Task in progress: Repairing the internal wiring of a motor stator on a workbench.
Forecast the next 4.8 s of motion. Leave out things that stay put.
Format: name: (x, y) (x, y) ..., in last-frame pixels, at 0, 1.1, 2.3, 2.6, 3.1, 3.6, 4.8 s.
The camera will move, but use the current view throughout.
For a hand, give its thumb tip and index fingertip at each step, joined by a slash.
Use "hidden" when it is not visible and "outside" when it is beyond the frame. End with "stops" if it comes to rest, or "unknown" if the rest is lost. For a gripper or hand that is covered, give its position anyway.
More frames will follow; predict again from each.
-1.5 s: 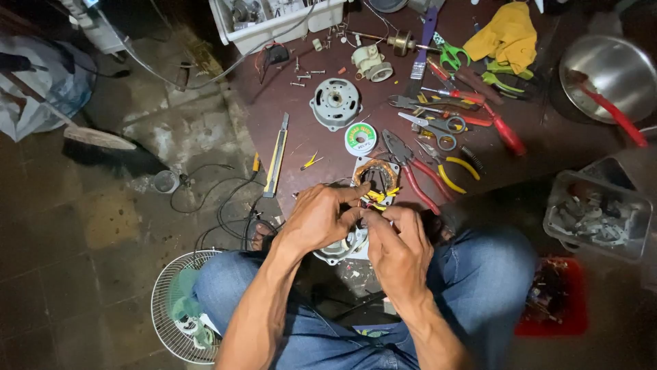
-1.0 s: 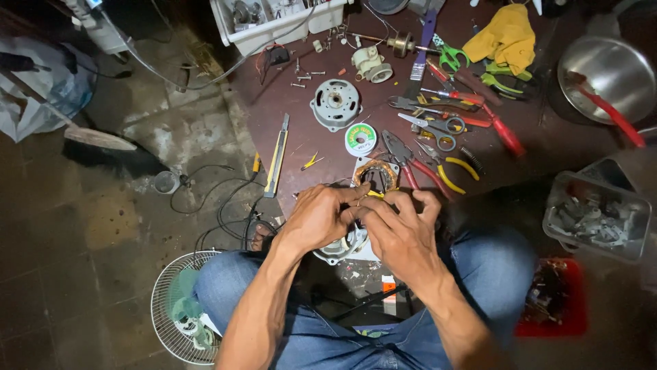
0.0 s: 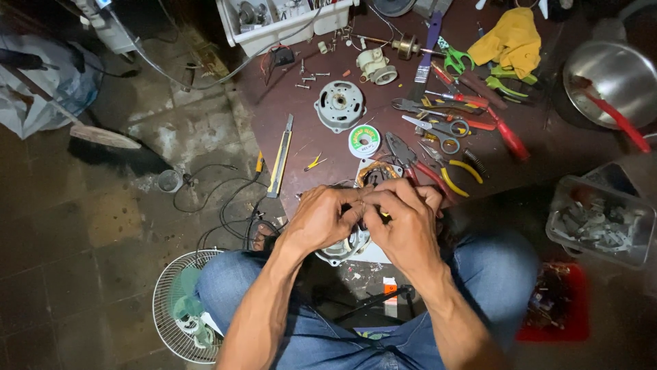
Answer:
left hand: (363, 206)/(363, 215) (361, 210)/(372, 194) stops
right hand: (371, 201)/(367, 203) (380, 184)/(376, 180) (375, 193)/(378, 192) (378, 197)/(378, 194) (375, 197)/(376, 195) (370, 195)/(374, 193) (367, 193)/(374, 193)

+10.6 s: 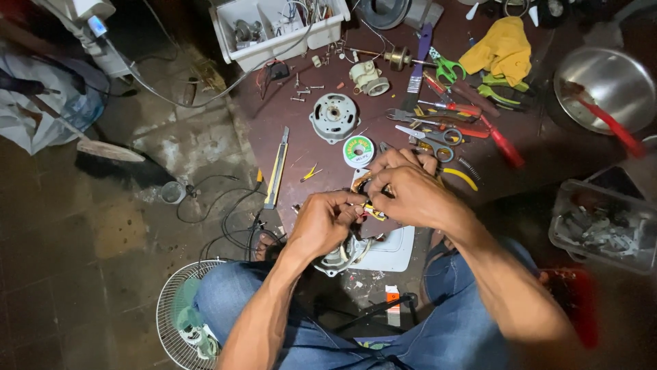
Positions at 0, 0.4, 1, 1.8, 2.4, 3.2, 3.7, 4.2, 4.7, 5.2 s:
left hand: (361, 211)/(370, 205) (361, 212)/(370, 207) (360, 210)/(372, 205) (360, 208)/(371, 205) (352, 211)/(371, 205) (349, 208)/(371, 201) (357, 234)/(368, 207) stops
right hand: (377, 202)/(376, 197) (370, 207)/(375, 206) (369, 205)/(375, 204) (370, 205)/(375, 206) (370, 200)/(377, 196) (370, 198)/(371, 192) (380, 226)/(391, 216) (377, 219)/(376, 219) (376, 223)/(382, 213) (386, 221)/(394, 210)

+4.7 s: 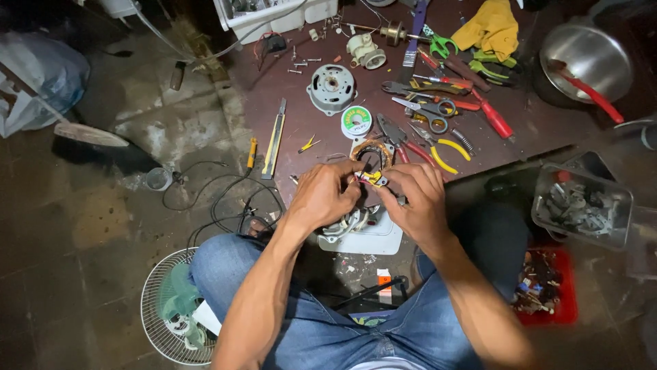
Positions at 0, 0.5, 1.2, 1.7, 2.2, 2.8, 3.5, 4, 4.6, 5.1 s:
left hand: (356, 190)/(369, 172) (357, 193)/(367, 174) (362, 197)/(357, 166) (372, 189)/(362, 174) (370, 202)/(359, 170) (361, 198)/(353, 173) (360, 195)/(352, 170) (358, 194)/(355, 171) (351, 198)/(348, 173) (350, 193)/(347, 170)
right hand: (377, 184)/(383, 172) (385, 184)/(394, 170) (382, 181)/(386, 177) (393, 180)/(400, 168) (381, 189)/(388, 186) (389, 182)/(398, 178) (379, 190)/(390, 180) (381, 180)/(388, 176) (375, 189)/(383, 186) (376, 188)/(382, 189)

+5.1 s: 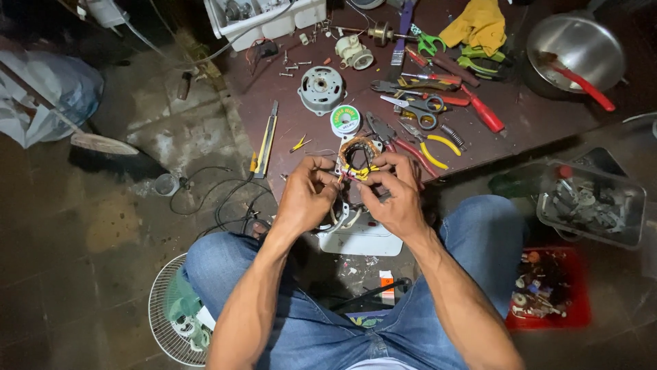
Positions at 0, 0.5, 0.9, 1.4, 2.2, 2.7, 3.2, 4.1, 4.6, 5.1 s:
copper-wound motor stator with yellow-sleeved wires: (359, 157) (358, 158) (360, 158) (359, 159) (368, 157) stops
left hand: (337, 188)/(335, 167) (340, 190)/(338, 170) (347, 189)/(345, 182) (354, 189)/(346, 179) (359, 180)/(354, 181) (368, 177)/(361, 181) (368, 176)/(364, 179) (362, 180)/(357, 182) (365, 180)/(362, 182) (369, 180)/(361, 180)
right hand: (362, 183)/(367, 183) (365, 183)/(371, 184) (363, 185)/(369, 185) (373, 181)/(376, 170) (376, 176)/(377, 169) (377, 175)/(379, 169) (383, 174)/(384, 166) (372, 183)/(375, 179) (374, 183)/(375, 177) (380, 177)/(385, 171)

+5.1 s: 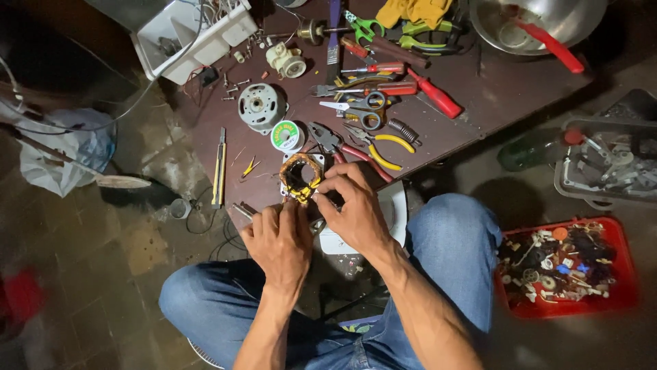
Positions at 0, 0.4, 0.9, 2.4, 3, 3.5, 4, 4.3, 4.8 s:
right hand: (316, 197)/(319, 190) (316, 196)/(320, 191) (309, 204)/(313, 200) (311, 205)/(317, 204) (309, 204)/(315, 205) (313, 204)/(316, 201) (312, 199)/(319, 195) (313, 200)/(320, 198) (306, 211)/(309, 208)

